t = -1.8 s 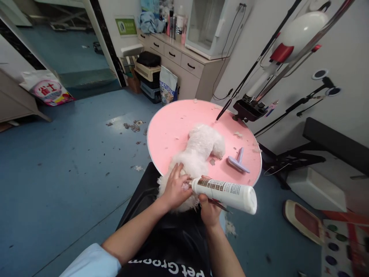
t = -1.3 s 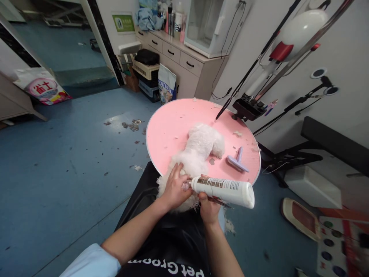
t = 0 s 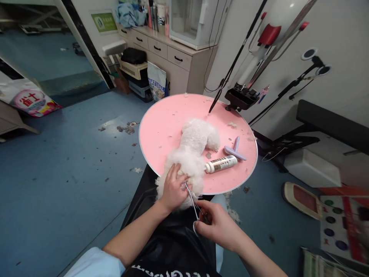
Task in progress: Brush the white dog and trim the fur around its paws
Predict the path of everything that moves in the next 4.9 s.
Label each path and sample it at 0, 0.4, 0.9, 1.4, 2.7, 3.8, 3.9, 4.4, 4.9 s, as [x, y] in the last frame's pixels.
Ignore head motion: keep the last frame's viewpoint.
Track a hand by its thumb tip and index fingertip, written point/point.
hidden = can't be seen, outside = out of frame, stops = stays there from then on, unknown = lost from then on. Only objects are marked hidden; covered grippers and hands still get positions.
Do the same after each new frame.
metal scissor-style forceps: [193, 203] [196, 205] [196, 205] [195, 205] [196, 210] [191, 214] [193, 211] [190, 215] [193, 212]
right hand: [198, 224]/[192, 212] [205, 229]/[192, 219] [205, 226]/[195, 203] [203, 230]/[195, 208] [199, 234]/[193, 213] [198, 237]/[188, 218] [202, 229]/[189, 217] [190, 232]/[185, 213] [196, 230]/[186, 215]

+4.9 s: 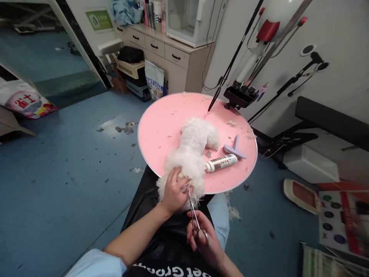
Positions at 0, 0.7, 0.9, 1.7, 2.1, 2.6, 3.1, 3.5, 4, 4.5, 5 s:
metal scissor-style forceps: [194, 212] [198, 209] [199, 206] [195, 208] [196, 207] [197, 210] [196, 210] [195, 208] [195, 213] [194, 214] [197, 211]
right hand: [197, 230]/[187, 216] [210, 233]/[201, 207] [209, 229]/[199, 205] [204, 235]/[195, 209] [203, 231]/[197, 207] [203, 236]/[194, 211] [200, 238]/[191, 214] [198, 230]/[191, 208] [196, 233]/[191, 211] [198, 229]/[189, 212] [201, 229]/[192, 210]

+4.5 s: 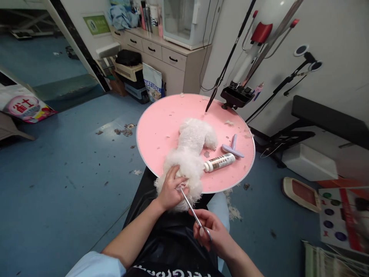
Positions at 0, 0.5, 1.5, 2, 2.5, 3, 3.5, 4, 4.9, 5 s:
metal scissor-style forceps: [193, 212] [196, 209] [195, 170] [186, 181] [189, 186] [192, 191] [185, 193] [183, 193] [183, 192] [187, 189]
left hand: [185, 187]/[188, 178] [184, 186]/[186, 178] [184, 163]/[186, 168] [159, 169]/[175, 169] [170, 177]/[177, 173] [176, 183]/[178, 176] [173, 188]/[177, 179] [173, 188]/[177, 180] [177, 185]/[179, 178] [177, 187]/[177, 176]
right hand: [197, 227]/[188, 211] [200, 227]/[192, 209] [199, 177]/[194, 172] [175, 185]/[180, 170] [180, 186]/[178, 181] [180, 182]/[179, 178] [178, 184]/[177, 189] [178, 185]/[177, 189] [178, 183]/[178, 187] [181, 183]/[180, 188]

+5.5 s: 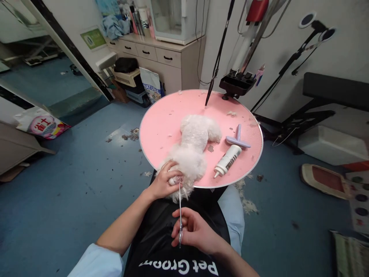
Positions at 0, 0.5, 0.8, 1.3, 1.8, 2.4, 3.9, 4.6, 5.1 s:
metal scissor-style forceps: [180, 212] [182, 206] [183, 205] [183, 207] [183, 211] [185, 208] [183, 207] [184, 201] [184, 200]
left hand: [181, 184]/[182, 176] [179, 183]/[181, 176] [179, 182]/[181, 175] [179, 183]/[182, 176] [179, 183]/[181, 178] [178, 184]/[182, 179] [178, 184]/[181, 176] [177, 183]/[179, 174] [176, 178]/[180, 174]
right hand: [177, 240]/[175, 218] [176, 222]/[173, 206] [179, 218]/[175, 205] [176, 219]/[175, 205] [176, 224]/[175, 210] [181, 217]/[177, 209] [178, 222]/[177, 209] [185, 214]/[178, 203] [188, 214]/[178, 203]

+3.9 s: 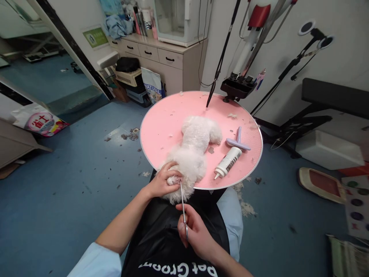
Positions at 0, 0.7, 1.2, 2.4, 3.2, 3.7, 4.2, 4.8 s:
metal scissor-style forceps: [183, 209] [184, 202] [184, 201] [184, 204] [185, 210] [184, 211] [183, 213] [215, 187]
left hand: [178, 185]/[181, 177] [177, 184]/[180, 175] [176, 179]/[180, 175] [176, 180]/[180, 175] [179, 184]/[181, 180] [179, 185]/[182, 179] [178, 184]/[181, 176] [180, 171]/[181, 172]
right hand: [178, 223]/[177, 210] [185, 215]/[178, 204] [188, 215]/[178, 204] [182, 218]/[179, 207] [184, 218]/[180, 213] [176, 224]/[177, 211] [176, 231]/[179, 216] [198, 183]/[197, 180]

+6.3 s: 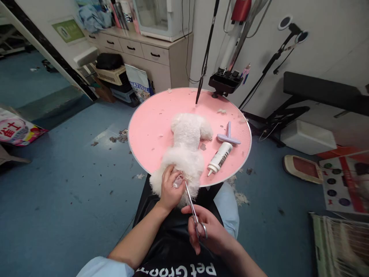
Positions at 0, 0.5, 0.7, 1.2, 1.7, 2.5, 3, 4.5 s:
metal scissor-style forceps: [193, 209] [190, 206] [191, 209] [192, 208] [193, 205] [191, 200] [191, 208] [191, 205]
right hand: [195, 228]/[184, 212] [193, 214]/[182, 205] [192, 219]/[182, 208] [194, 230]/[186, 211] [194, 227]/[187, 213] [190, 218]/[187, 204] [189, 223]/[184, 207] [193, 227]/[184, 208]

